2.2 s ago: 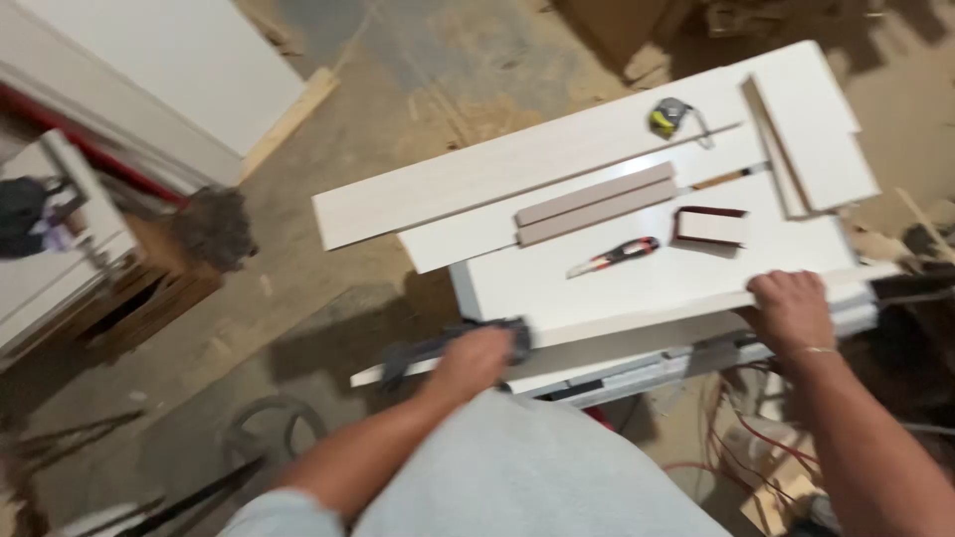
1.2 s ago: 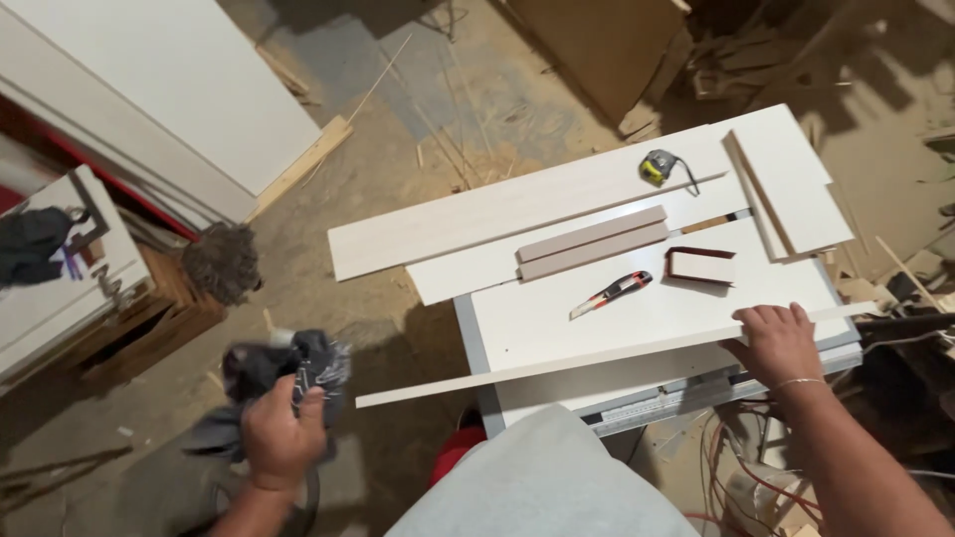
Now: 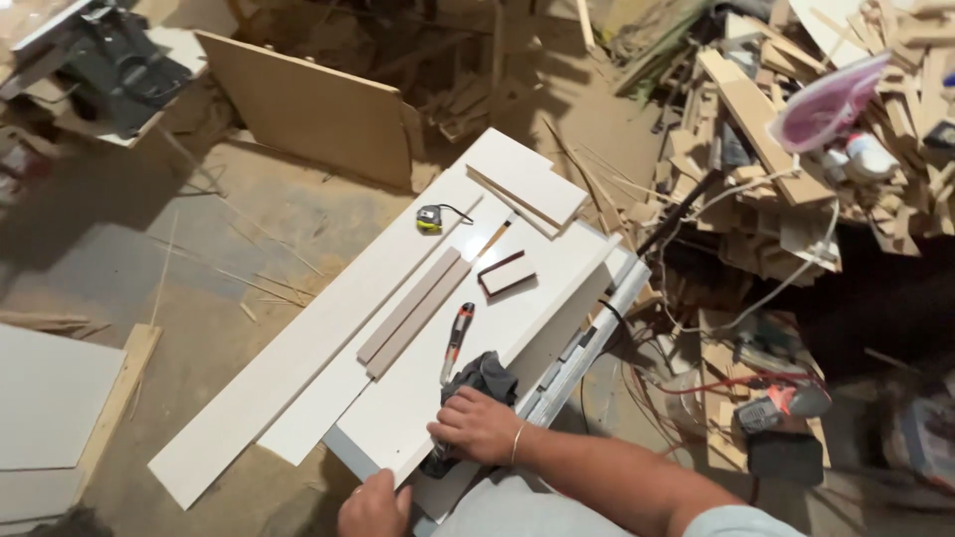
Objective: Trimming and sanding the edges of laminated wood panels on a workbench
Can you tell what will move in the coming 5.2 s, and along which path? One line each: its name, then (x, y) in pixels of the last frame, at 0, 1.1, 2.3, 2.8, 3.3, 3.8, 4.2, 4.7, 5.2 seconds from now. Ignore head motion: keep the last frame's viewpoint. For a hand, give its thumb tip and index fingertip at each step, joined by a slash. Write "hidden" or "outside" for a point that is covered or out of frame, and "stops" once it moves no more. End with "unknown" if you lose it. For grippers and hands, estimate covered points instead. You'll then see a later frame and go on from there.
long white laminated panel: (485, 385) (483, 376) (514, 396) (504, 453) (496, 470) (451, 514) (435, 506) (408, 481) (422, 444)
dark printed cloth rag: (477, 391) (644, 253) (600, 433) (616, 464) (622, 478) (634, 473) (627, 474) (609, 455) (600, 440)
left hand: (408, 490)/(387, 493) (391, 468)/(369, 490) (374, 481)/(353, 525) (456, 442)/(431, 477) (454, 436)/(454, 453) (451, 442)/(436, 469) outside outside outside
right hand: (436, 446)/(433, 429) (668, 239)/(661, 241) (617, 360)/(605, 381) (632, 395)/(631, 421) (639, 406)/(637, 431) (643, 406)/(648, 433) (634, 405)/(605, 404) (626, 374)/(608, 374) (621, 362)/(602, 363)

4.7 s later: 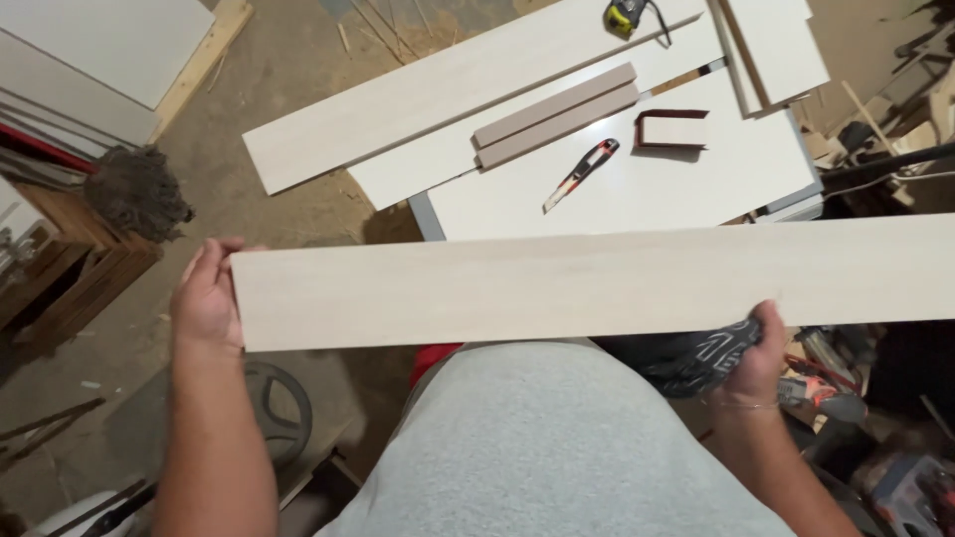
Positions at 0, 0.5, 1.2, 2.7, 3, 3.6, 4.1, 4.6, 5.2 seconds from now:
long white laminated panel: (619, 283) (665, 253) (624, 249) (789, 279) (789, 279) (789, 279) (716, 184) (691, 157) (676, 154)
dark printed cloth rag: (686, 358) (684, 341) (608, 312) (652, 346) (648, 343) (653, 348) (657, 267) (649, 260) (664, 250)
left hand: (214, 240)/(236, 249) (294, 224)/(266, 209) (529, 249)/(494, 261) (625, 309)/(638, 280) (628, 272)/(636, 273) (630, 306)/(621, 291) (590, 291)/(611, 253) stops
right hand: (764, 300)/(739, 290) (766, 286)/(738, 276) (666, 261)/(646, 275) (718, 320)/(709, 302) (714, 333)/(702, 321) (771, 368)/(724, 309) (665, 267)/(664, 264) (653, 264)/(653, 265) (671, 259)/(668, 264)

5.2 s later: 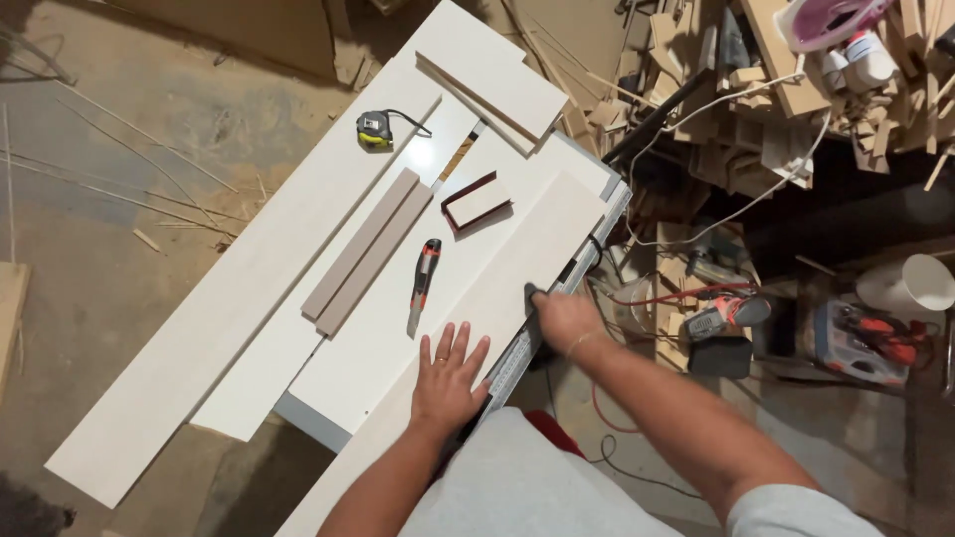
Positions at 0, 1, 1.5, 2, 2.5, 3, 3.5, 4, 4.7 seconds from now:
long white laminated panel: (455, 325) (452, 323) (456, 326) (460, 321) (464, 316) (464, 311) (443, 315) (444, 318) (455, 392)
dark printed cloth rag: (534, 306) (547, 316) (535, 308) (535, 313) (547, 299) (535, 303) (530, 299) (521, 317) (554, 365)
left hand: (489, 384)/(488, 340) (487, 387)/(487, 343) (486, 387)/(487, 341) (488, 385)/(487, 340) (488, 384)/(487, 339) (487, 385)/(487, 339) (486, 385)/(487, 339) (488, 387)/(488, 340) (338, 444)/(314, 458)
right hand: (544, 311)/(545, 315) (558, 318)/(553, 315) (551, 315)/(541, 304) (549, 322)/(537, 312) (565, 302)/(548, 287) (534, 315)/(537, 310) (528, 309)/(532, 302) (519, 328)/(527, 329) (537, 361)/(548, 356)

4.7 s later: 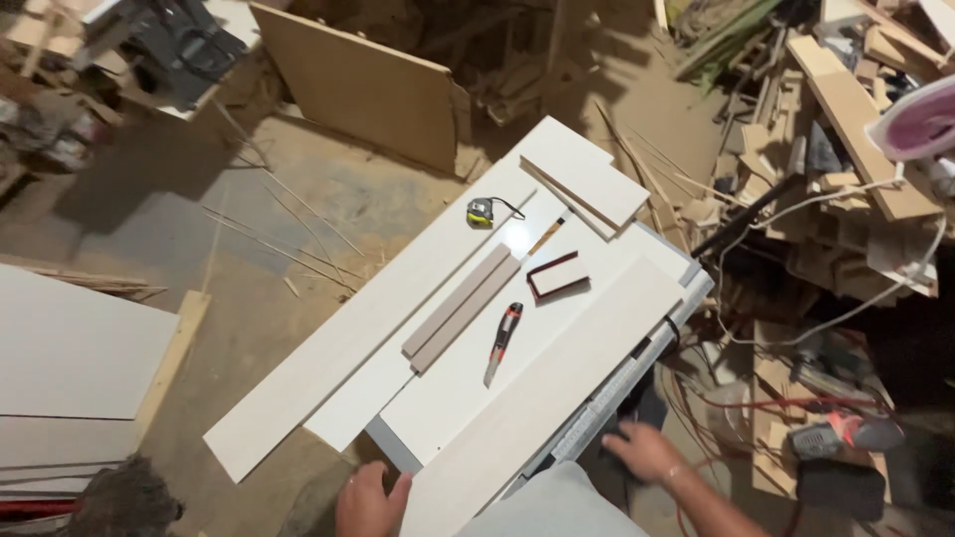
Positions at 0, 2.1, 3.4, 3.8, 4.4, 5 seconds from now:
long white laminated panel: (515, 421) (512, 405) (558, 349) (529, 387) (501, 394) (496, 395)
dark printed cloth rag: (624, 447) (540, 469) (581, 393) stops
right hand: (604, 435)/(617, 434) (520, 388)/(527, 399) (656, 264)/(658, 247) (655, 263)/(653, 253) (577, 350)/(563, 315) (554, 361)/(544, 338)

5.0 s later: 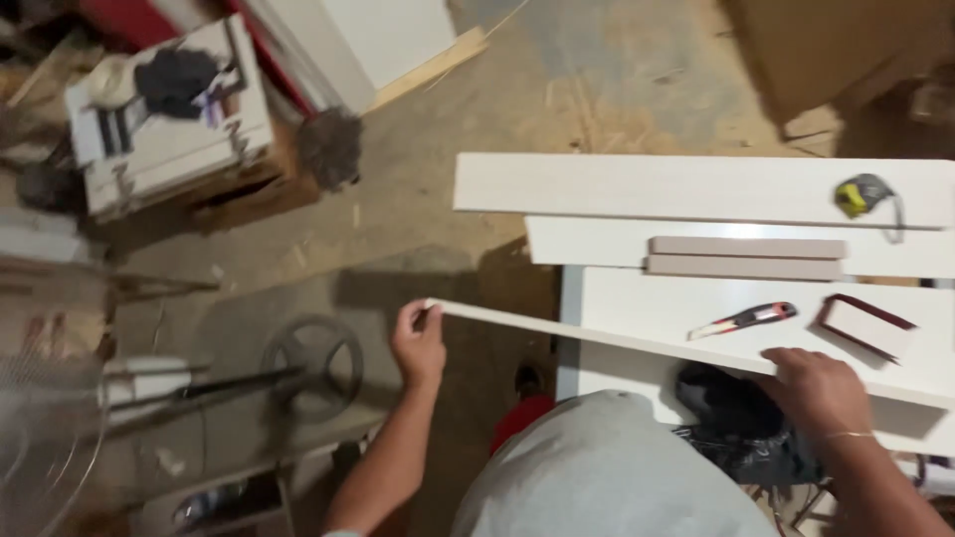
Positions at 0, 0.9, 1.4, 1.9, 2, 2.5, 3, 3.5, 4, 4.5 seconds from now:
long white laminated panel: (686, 352) (648, 315) (534, 182) (822, 40) (874, 192) (652, 332) (637, 337) (633, 332) (651, 341) (655, 348)
dark printed cloth rag: (743, 428) (743, 428) (743, 428) (669, 387) (657, 376) (656, 385) (628, 396) stops
sanding block with dark red sandpaper: (865, 328) (865, 328) (865, 328) (865, 328) (865, 328) (865, 328) (865, 328) (824, 316) (915, 358) (907, 524)
left hand: (434, 307)/(428, 304) (498, 295)/(520, 282) unknown
right hand: (756, 381)/(767, 355) (783, 358)/(775, 340) (767, 373)/(810, 346) (665, 385)/(674, 368) (661, 384)/(658, 359) (716, 425)/(751, 394) outside/(954, 507) (811, 351)/(839, 290) (902, 378)/(938, 348) (873, 529)/(930, 509)

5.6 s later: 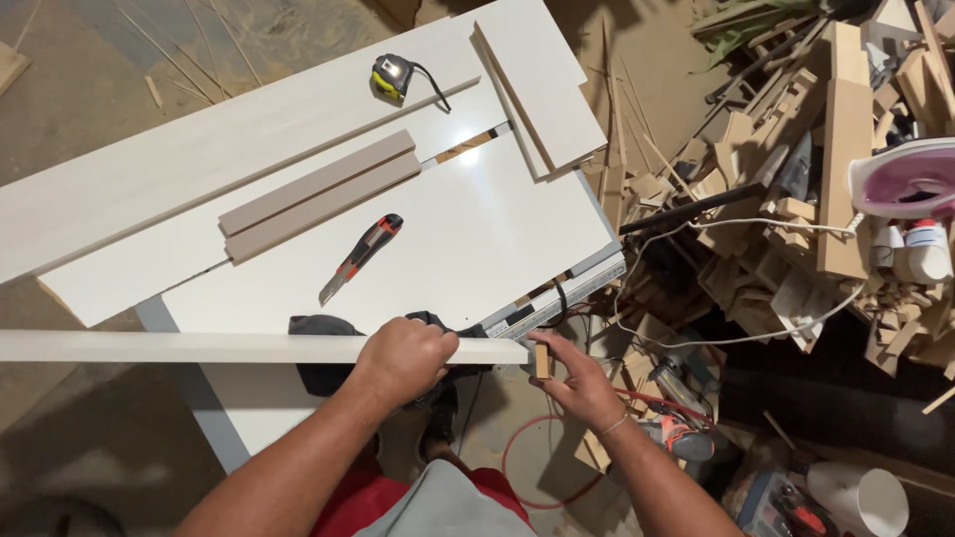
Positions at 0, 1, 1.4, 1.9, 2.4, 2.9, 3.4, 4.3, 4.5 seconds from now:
long white laminated panel: (224, 349) (277, 349) (292, 353) (311, 355) (318, 356) (310, 360) (307, 359) (321, 370) (342, 369)
sanding block with dark red sandpaper: (542, 361) (545, 364) (540, 364) (538, 367) (528, 366) (521, 365) (530, 367) (526, 384) (525, 383)
left hand: (438, 369)/(439, 352) (423, 370)/(426, 349) (423, 369)/(422, 347) (416, 372)/(417, 350) (419, 369)/(424, 346) (413, 372)/(420, 348) (410, 373)/(419, 348) (407, 383)/(412, 359) (441, 386)/(446, 365)
right hand: (531, 382)/(532, 335) (536, 383)/(546, 336) (529, 375)/(537, 335) (532, 383)/(537, 341) (522, 379)/(527, 339) (512, 382)/(518, 338) (523, 379)/(527, 340) (526, 392)/(529, 360) (517, 396)/(525, 354)

